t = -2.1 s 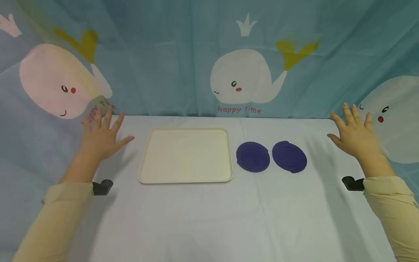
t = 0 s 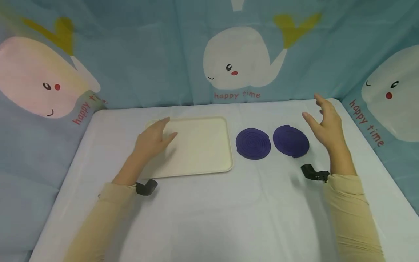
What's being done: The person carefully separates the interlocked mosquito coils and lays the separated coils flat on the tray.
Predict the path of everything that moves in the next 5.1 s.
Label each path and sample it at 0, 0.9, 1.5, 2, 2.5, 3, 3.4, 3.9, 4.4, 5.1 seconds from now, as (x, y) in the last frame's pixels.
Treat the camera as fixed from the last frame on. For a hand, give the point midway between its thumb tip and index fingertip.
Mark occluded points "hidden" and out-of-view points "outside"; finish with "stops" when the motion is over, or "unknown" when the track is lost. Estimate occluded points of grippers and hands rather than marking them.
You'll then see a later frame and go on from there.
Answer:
left hand: (166, 126) (230, 141) (238, 132) (242, 129) (245, 136) (252, 139) (251, 140) stops
right hand: (311, 102) (273, 134) (270, 139) (270, 140) (267, 143) (265, 145) (264, 143) (261, 148) (260, 149) (260, 151)

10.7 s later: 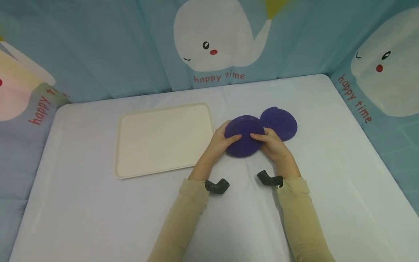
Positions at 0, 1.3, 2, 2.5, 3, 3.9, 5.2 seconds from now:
right hand: (247, 135) (252, 129) (249, 130) (249, 130) (249, 130) (249, 128) (249, 127)

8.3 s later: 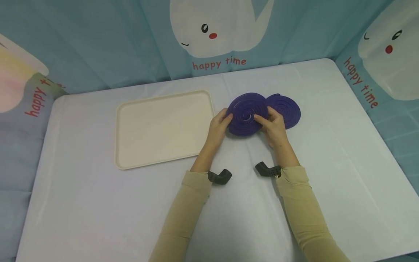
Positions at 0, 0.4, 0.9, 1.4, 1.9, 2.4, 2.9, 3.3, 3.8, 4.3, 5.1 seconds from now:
left hand: (230, 113) (229, 113) (230, 113) (229, 112) (229, 112) (230, 113) (229, 111) (233, 115) (236, 120) (235, 122) (232, 116)

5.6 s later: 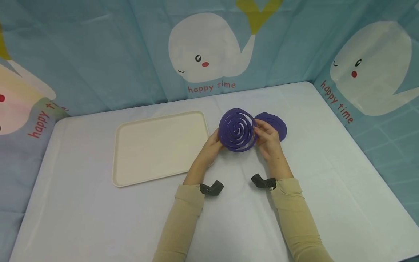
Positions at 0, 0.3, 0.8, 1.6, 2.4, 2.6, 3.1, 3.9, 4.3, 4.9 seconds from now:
purple spiral mosquito coil: (236, 130) (236, 130) (237, 126) (237, 126) (235, 125) (231, 123) (198, 125) (150, 136) (147, 138) (147, 138)
purple spiral mosquito coil: (238, 131) (238, 131) (239, 127) (240, 128) (240, 130) (241, 129) (222, 129) (187, 129) (183, 131) (184, 129)
left hand: (224, 130) (225, 132) (223, 133) (224, 130) (221, 129) (218, 128) (186, 130) (135, 139) (128, 141) (123, 140)
right hand: (251, 125) (251, 125) (252, 123) (249, 126) (250, 125) (250, 125) (229, 125) (191, 126) (189, 126) (190, 123)

